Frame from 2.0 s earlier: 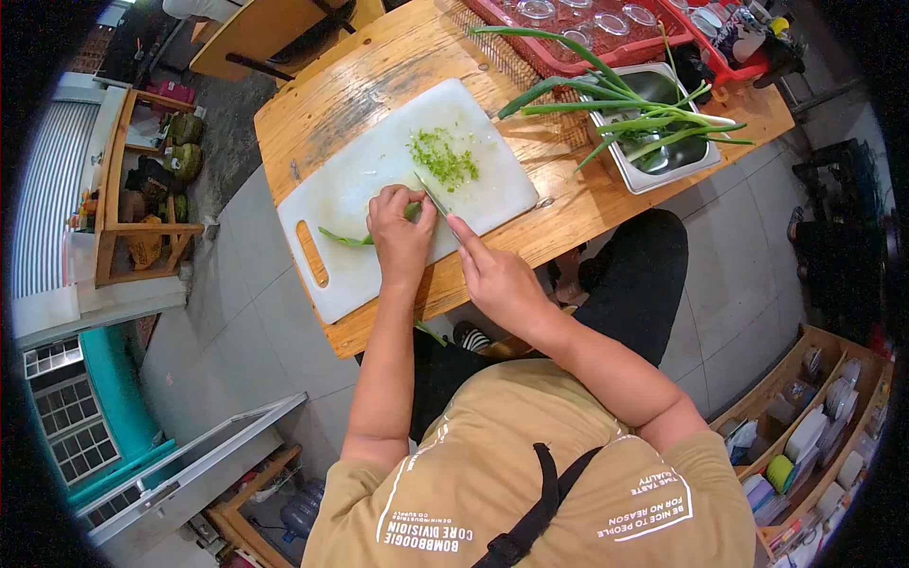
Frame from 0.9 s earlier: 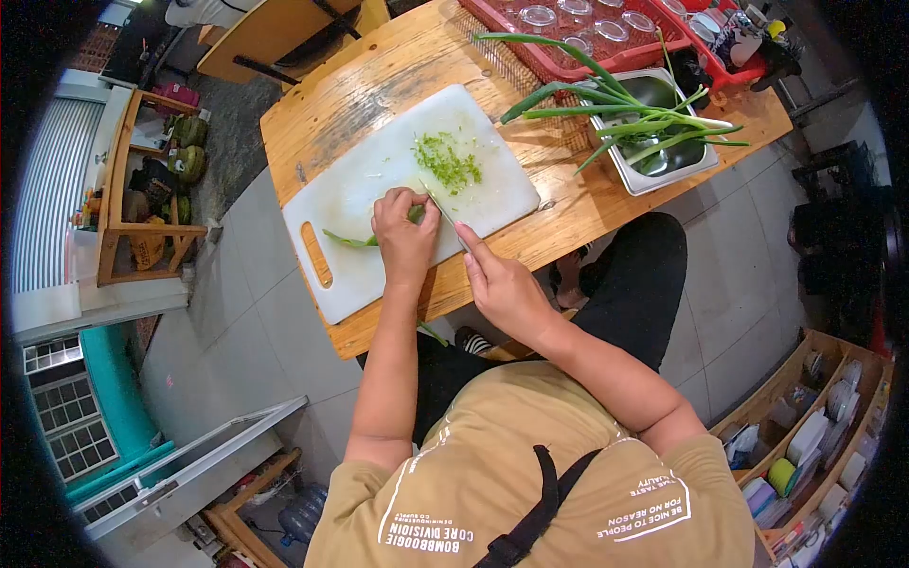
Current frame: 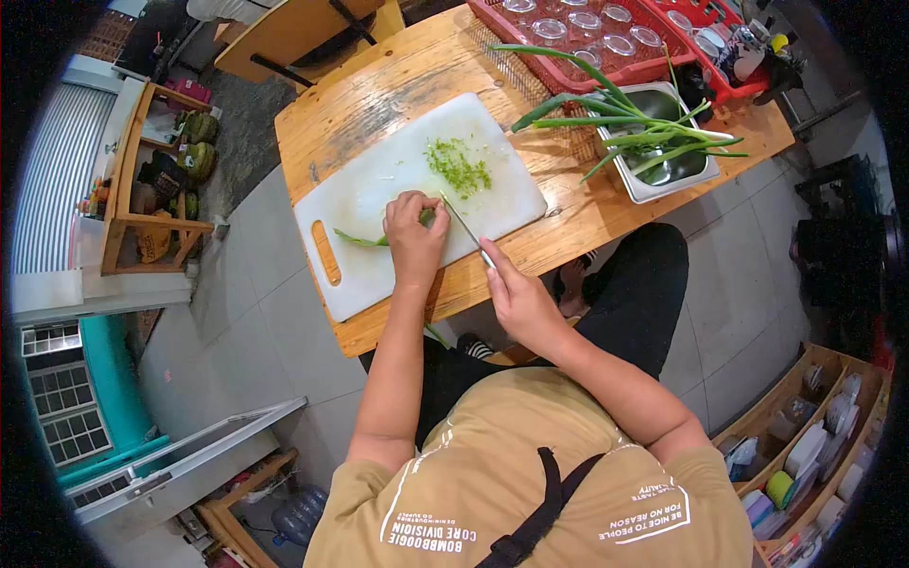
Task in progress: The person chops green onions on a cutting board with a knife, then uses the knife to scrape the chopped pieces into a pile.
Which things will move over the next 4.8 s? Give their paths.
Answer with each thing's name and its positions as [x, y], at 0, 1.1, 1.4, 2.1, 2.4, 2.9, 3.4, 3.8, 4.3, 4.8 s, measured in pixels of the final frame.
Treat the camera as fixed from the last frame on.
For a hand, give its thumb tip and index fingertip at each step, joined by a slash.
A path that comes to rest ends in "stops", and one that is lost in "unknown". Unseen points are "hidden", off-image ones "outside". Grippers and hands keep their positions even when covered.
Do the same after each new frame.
steel kitchen knife: [472, 236] [469, 235] [467, 235] [461, 227] [458, 224] [467, 228] [482, 227] [486, 228] [497, 225] [492, 223]
right hand: [488, 269]/[482, 234] [483, 266]/[478, 229] [481, 266]/[477, 230] [477, 264]/[471, 228] [478, 265]/[471, 226] [485, 247]/[477, 217] [504, 233]/[486, 219] [512, 232]/[486, 222] [525, 234]/[501, 223] [504, 246]/[498, 215]

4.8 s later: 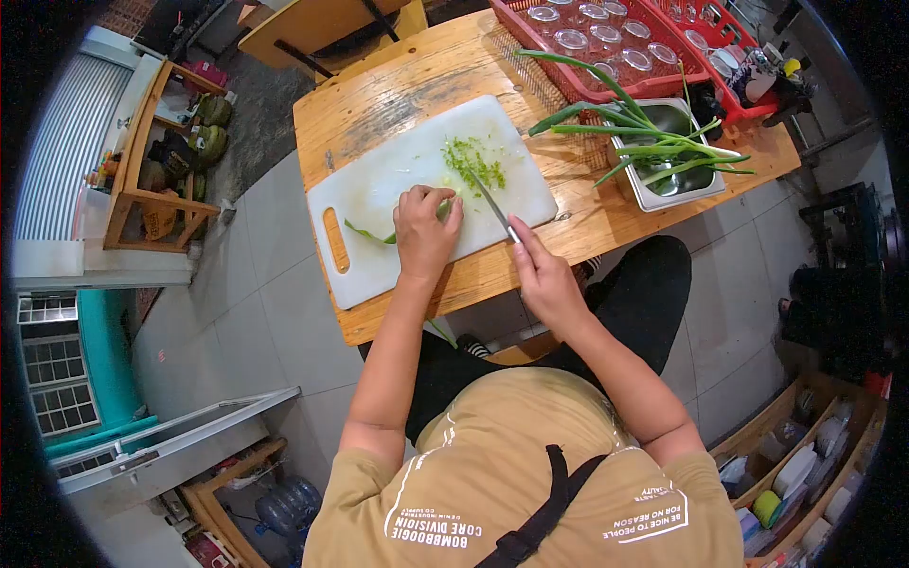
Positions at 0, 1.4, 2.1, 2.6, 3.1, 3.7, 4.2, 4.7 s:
steel kitchen knife: [504, 222] [484, 223] [488, 224] [478, 219] [477, 214] [494, 227] [476, 210] [489, 228]
right hand: [515, 245]/[511, 214] [497, 261]/[493, 220] [501, 261]/[498, 223] [495, 256]/[489, 221] [491, 248]/[487, 214] [510, 262]/[505, 227] [489, 248]/[485, 214] [503, 265]/[498, 228]

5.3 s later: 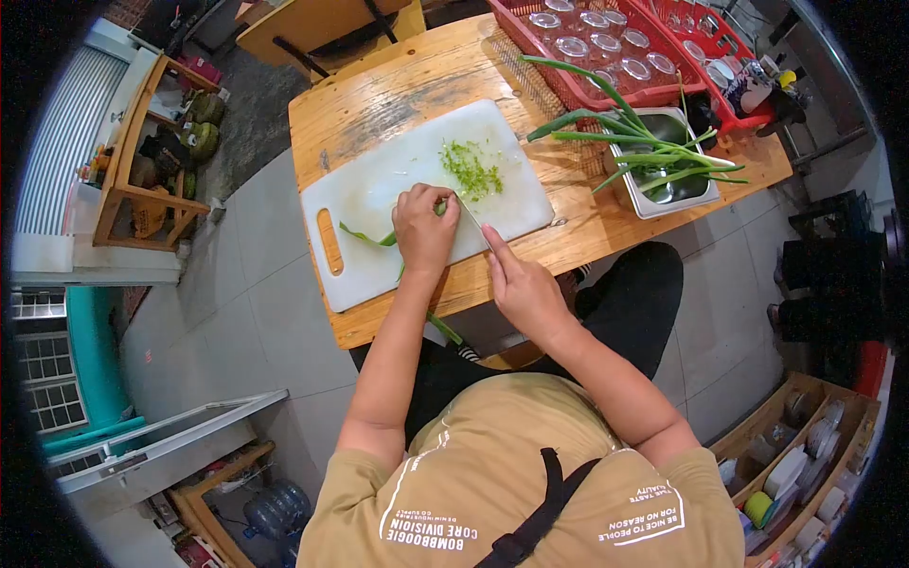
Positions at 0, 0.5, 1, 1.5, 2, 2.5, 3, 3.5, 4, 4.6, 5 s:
steel kitchen knife: [477, 223] [486, 227] [478, 213] [472, 220] [483, 218] [483, 221] [480, 222] [495, 217] [497, 226] [494, 212] [485, 228]
left hand: [454, 195]/[448, 193] [452, 194]/[447, 193] [452, 194]/[446, 194] [449, 197]/[446, 195] [450, 197]/[445, 197] [441, 196]/[437, 190] [437, 215]/[434, 203] unknown
right hand: [490, 257]/[485, 223] [501, 263]/[496, 226] [494, 253]/[492, 216] [486, 256]/[481, 222] [498, 253]/[492, 219] [498, 254]/[492, 219] [497, 257]/[491, 222] [513, 248]/[505, 213] [513, 262]/[507, 225] [511, 248]/[506, 212] [500, 264]/[495, 225]

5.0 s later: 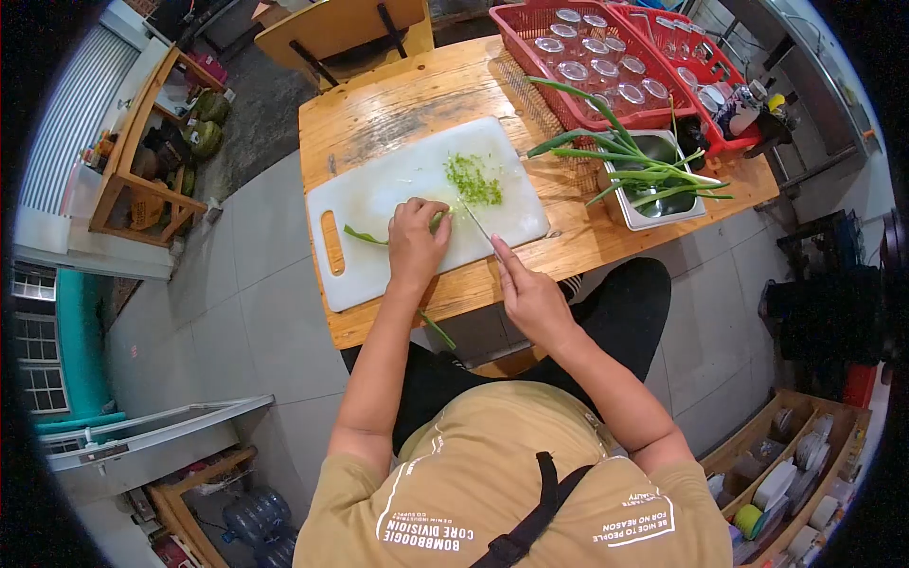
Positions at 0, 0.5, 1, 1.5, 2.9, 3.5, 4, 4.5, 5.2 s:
steel kitchen knife: [486, 234] [475, 235] [468, 228] [476, 239] [464, 225] [473, 236] [466, 231] [474, 239] [468, 235]
right hand: [498, 269]/[495, 233] [488, 270]/[484, 233] [481, 259]/[477, 225] [484, 275]/[482, 239] [479, 264]/[475, 231] [485, 271]/[482, 235] [475, 266]/[474, 231] [485, 272]/[483, 240] [478, 270]/[477, 235]

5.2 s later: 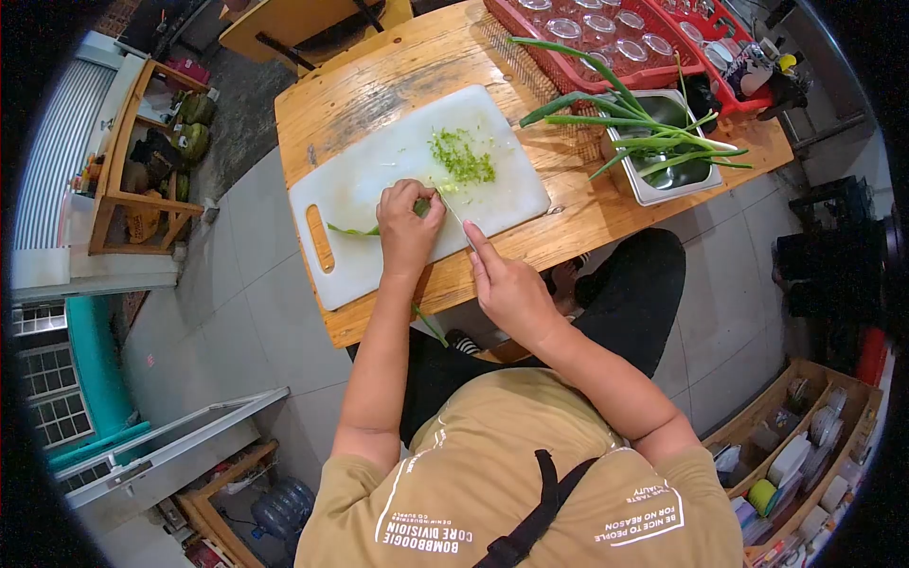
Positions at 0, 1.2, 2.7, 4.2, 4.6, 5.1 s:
steel kitchen knife: [459, 220] [460, 223] [470, 226] [482, 215] [478, 220] [466, 218]
right hand: [472, 258]/[469, 220] [474, 262]/[472, 220] [486, 251]/[480, 223] [503, 253]/[496, 219] [498, 255]/[492, 222] [480, 250]/[475, 216]

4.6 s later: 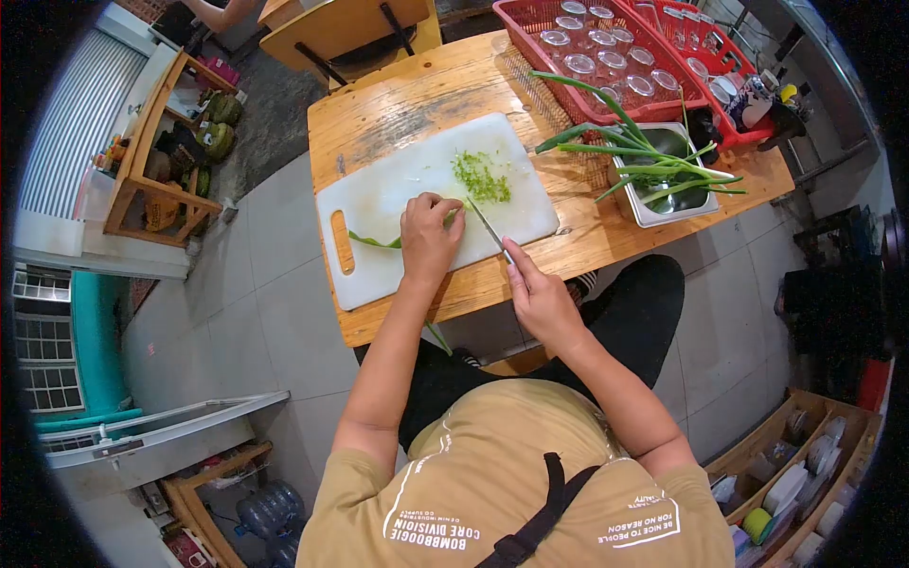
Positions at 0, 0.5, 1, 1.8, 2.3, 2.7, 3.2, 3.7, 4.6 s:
steel kitchen knife: [493, 234] [482, 232] [477, 229] [480, 230] [476, 223] [486, 244] [478, 234] stops
right hand: [509, 266]/[505, 237] [493, 262]/[490, 230] [491, 263]/[488, 229] [494, 263]/[488, 229] [492, 260]/[487, 227] [500, 281]/[496, 242] [491, 263]/[487, 231] [497, 275]/[491, 240] [494, 264]/[487, 232]

